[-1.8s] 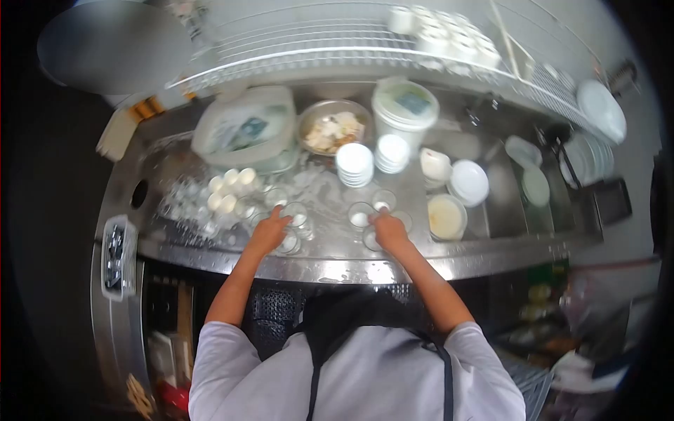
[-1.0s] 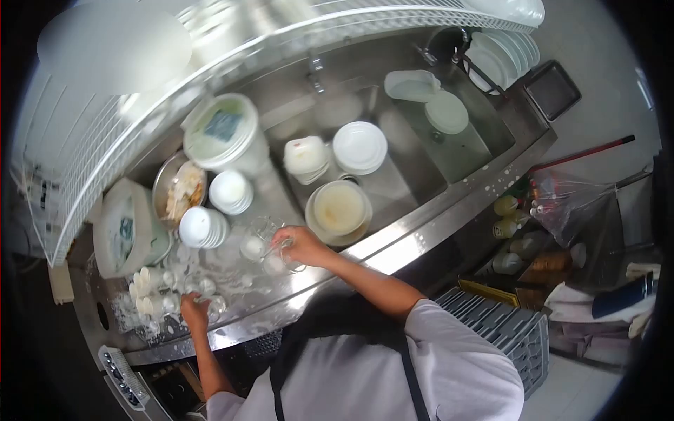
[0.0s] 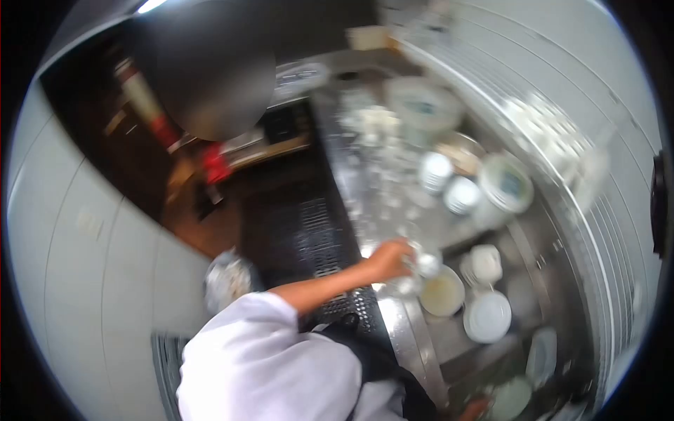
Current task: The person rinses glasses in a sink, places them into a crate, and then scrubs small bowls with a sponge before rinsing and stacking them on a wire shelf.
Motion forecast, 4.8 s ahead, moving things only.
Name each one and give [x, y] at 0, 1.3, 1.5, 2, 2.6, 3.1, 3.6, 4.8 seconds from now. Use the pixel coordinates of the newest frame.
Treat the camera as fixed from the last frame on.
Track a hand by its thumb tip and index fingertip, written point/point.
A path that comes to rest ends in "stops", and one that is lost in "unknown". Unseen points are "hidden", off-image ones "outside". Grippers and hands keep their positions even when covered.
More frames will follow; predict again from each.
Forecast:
bunch of clear glasses: [413, 268] [475, 311] [483, 312] [520, 346] [483, 384] [514, 373] [501, 391] [493, 310]
bunch of clear glasses: hidden [517, 315] [532, 314] [501, 420] outside outside outside [516, 371]
left hand: [406, 272]/[412, 263] [501, 328]/[506, 319] [493, 317]/[494, 314] [518, 352]/[521, 348] [483, 389]/[484, 386] [513, 375]/[515, 371] [500, 390]/[504, 386] [492, 307]/[493, 303]
right hand: [478, 395]/[485, 394] [514, 321]/[515, 312] [535, 326]/[540, 317] outside/[503, 420] outside/[483, 417] outside outside [522, 380]/[522, 373]

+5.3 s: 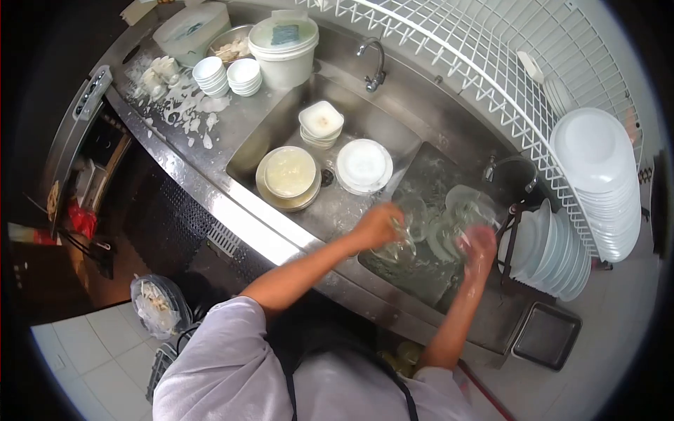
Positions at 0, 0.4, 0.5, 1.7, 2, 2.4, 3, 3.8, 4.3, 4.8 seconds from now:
bunch of clear glasses: [400, 226] [401, 238] [401, 237] [340, 136] [241, 187] [153, 377] outside outside outside outside
bunch of clear glasses: [463, 226] [454, 274] [455, 274] [416, 203] [408, 146] [344, 193] [145, 337] outside outside outside
left hand: [402, 235]/[400, 224] [407, 250]/[411, 248] [406, 249]/[410, 247] [346, 139]/[345, 136] [226, 203]/[228, 195] [165, 406]/[156, 399] outside outside outside outside
right hand: [470, 236]/[479, 225] [446, 281]/[450, 275] [445, 281]/[448, 274] [421, 202]/[419, 188] [418, 157]/[406, 139] [365, 183]/[353, 176] [153, 314]/[144, 308] outside outside/[182, 416] [166, 411]/outside

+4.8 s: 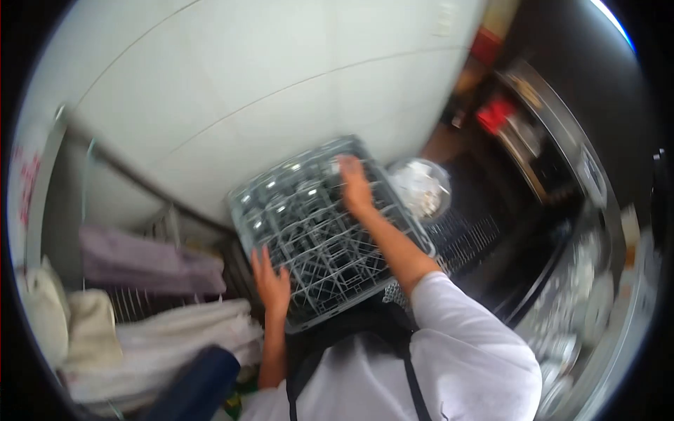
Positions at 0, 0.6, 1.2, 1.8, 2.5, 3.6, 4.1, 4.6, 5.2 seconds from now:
bunch of clear glasses: [324, 181] [346, 193] hidden hidden hidden hidden hidden hidden hidden
bunch of clear glasses: hidden hidden [597, 294] [603, 284] [594, 280] [599, 253] [598, 261] stops
bunch of clear glasses: hidden [589, 251] [589, 251] [589, 251] [589, 251] [591, 254] [582, 258] [585, 258] [580, 261]
bunch of small white cups: [583, 277] [583, 277] [583, 277] [583, 277] [583, 286] [579, 301] stops
left hand: [280, 269]/[264, 248] [303, 268]/[303, 251] [522, 241]/[529, 230] [581, 259]/[584, 261] [588, 276]/[593, 285] [604, 233]/[608, 235] [598, 246]/[607, 251] [599, 248]/[609, 254] [595, 252]/[598, 258]
right hand: [352, 182]/[340, 158] [476, 273]/[480, 259] [550, 324]/[553, 321] [595, 291]/[597, 294] [583, 285]/[586, 284] [591, 258]/[590, 254] [588, 263]/[588, 262] stops

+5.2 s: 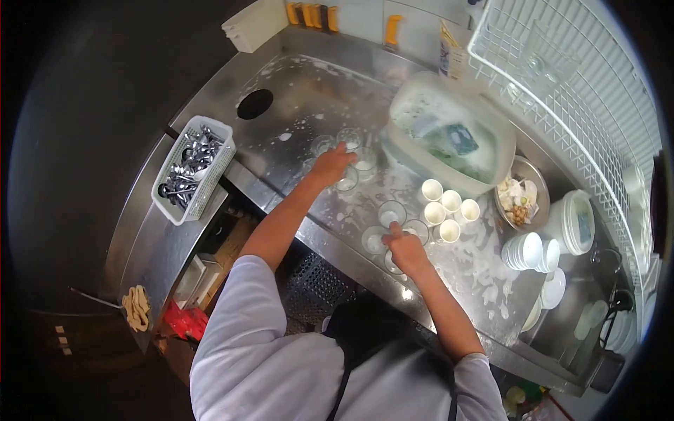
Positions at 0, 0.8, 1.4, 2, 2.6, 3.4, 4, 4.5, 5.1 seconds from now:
bunch of clear glasses: [395, 236] [432, 276] [528, 346] [569, 387] [590, 387] [578, 352] [580, 352] [596, 351] [573, 351]
bunch of clear glasses: [340, 160] [337, 170] [345, 181] [530, 304] [577, 341] [545, 328] [564, 323] [579, 326] [550, 323]
left hand: [341, 173]/[353, 162] [348, 178]/[355, 176] [367, 209]/[379, 199] [562, 365]/[575, 360] [594, 354]/[594, 357] [562, 338]/[564, 334] [587, 332]/[586, 329] [597, 340]/[600, 336] [568, 333]/[568, 330]
right hand: [397, 248]/[387, 243] [431, 285]/[423, 275] [523, 358]/[529, 350] [565, 393]/[570, 389] [587, 393]/[591, 389] [575, 356]/[576, 353] [586, 353]/[583, 349] [594, 355]/[596, 351] [571, 350]/[571, 348]

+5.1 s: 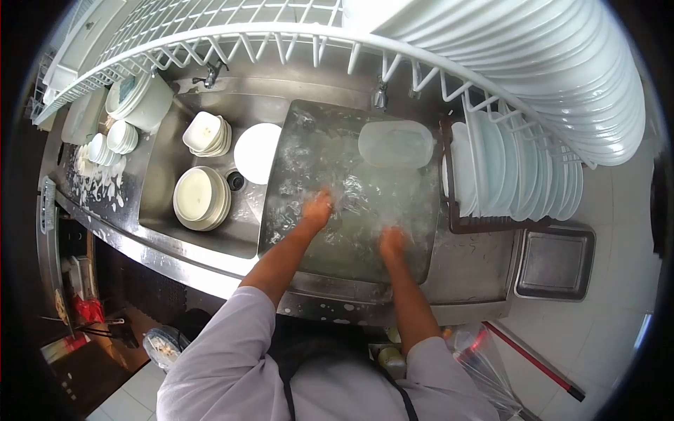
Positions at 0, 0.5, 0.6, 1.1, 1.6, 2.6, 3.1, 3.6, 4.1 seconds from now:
bunch of clear glasses: [393, 237] [391, 236] [391, 228] [406, 220] [401, 232] [358, 243] [248, 149] [243, 176] [150, 245]
bunch of clear glasses: [329, 202] [309, 190] [315, 189] [332, 188] [330, 201] [258, 176] [164, 181] [126, 332] outside
left hand: [327, 205]/[328, 202] [316, 190]/[317, 183] [309, 185]/[311, 179] [333, 190]/[334, 181] [331, 207]/[338, 207] [255, 178]/[259, 165] [160, 188]/[159, 179] [130, 343]/[123, 330] outside
right hand: [381, 235]/[386, 232] [395, 238]/[388, 229] [406, 236]/[395, 229] [401, 231]/[404, 221] [394, 242]/[395, 231] [365, 245]/[355, 235] [267, 159]/[260, 140] [261, 195]/[250, 184] [156, 245]/[152, 241]

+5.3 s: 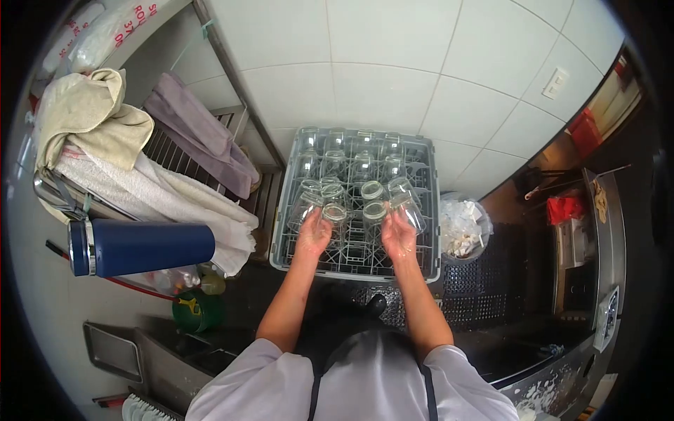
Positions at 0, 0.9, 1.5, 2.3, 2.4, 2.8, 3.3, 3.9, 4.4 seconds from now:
bunch of clear glasses: [389, 203] [384, 200] [376, 212] [371, 213] [372, 212] [374, 212] stops
bunch of clear glasses: [319, 203] [319, 215] [319, 226] [312, 240] [310, 242] [291, 232] [322, 214] [288, 213] [294, 217]
left hand: [317, 210]/[316, 206] [313, 222]/[312, 214] [313, 225]/[312, 218] [304, 239]/[301, 231] [303, 240]/[301, 231] [285, 228]/[283, 218] [311, 210]/[316, 200] [283, 222]/[293, 202] [282, 226]/[287, 205]
right hand: [396, 216]/[401, 203] [388, 212]/[393, 199] [375, 229]/[386, 218] [390, 242]/[394, 222] [395, 234]/[396, 210] [387, 252]/[386, 223] [333, 225]/[347, 203] [426, 171]/[439, 173] [407, 149]/[431, 139]

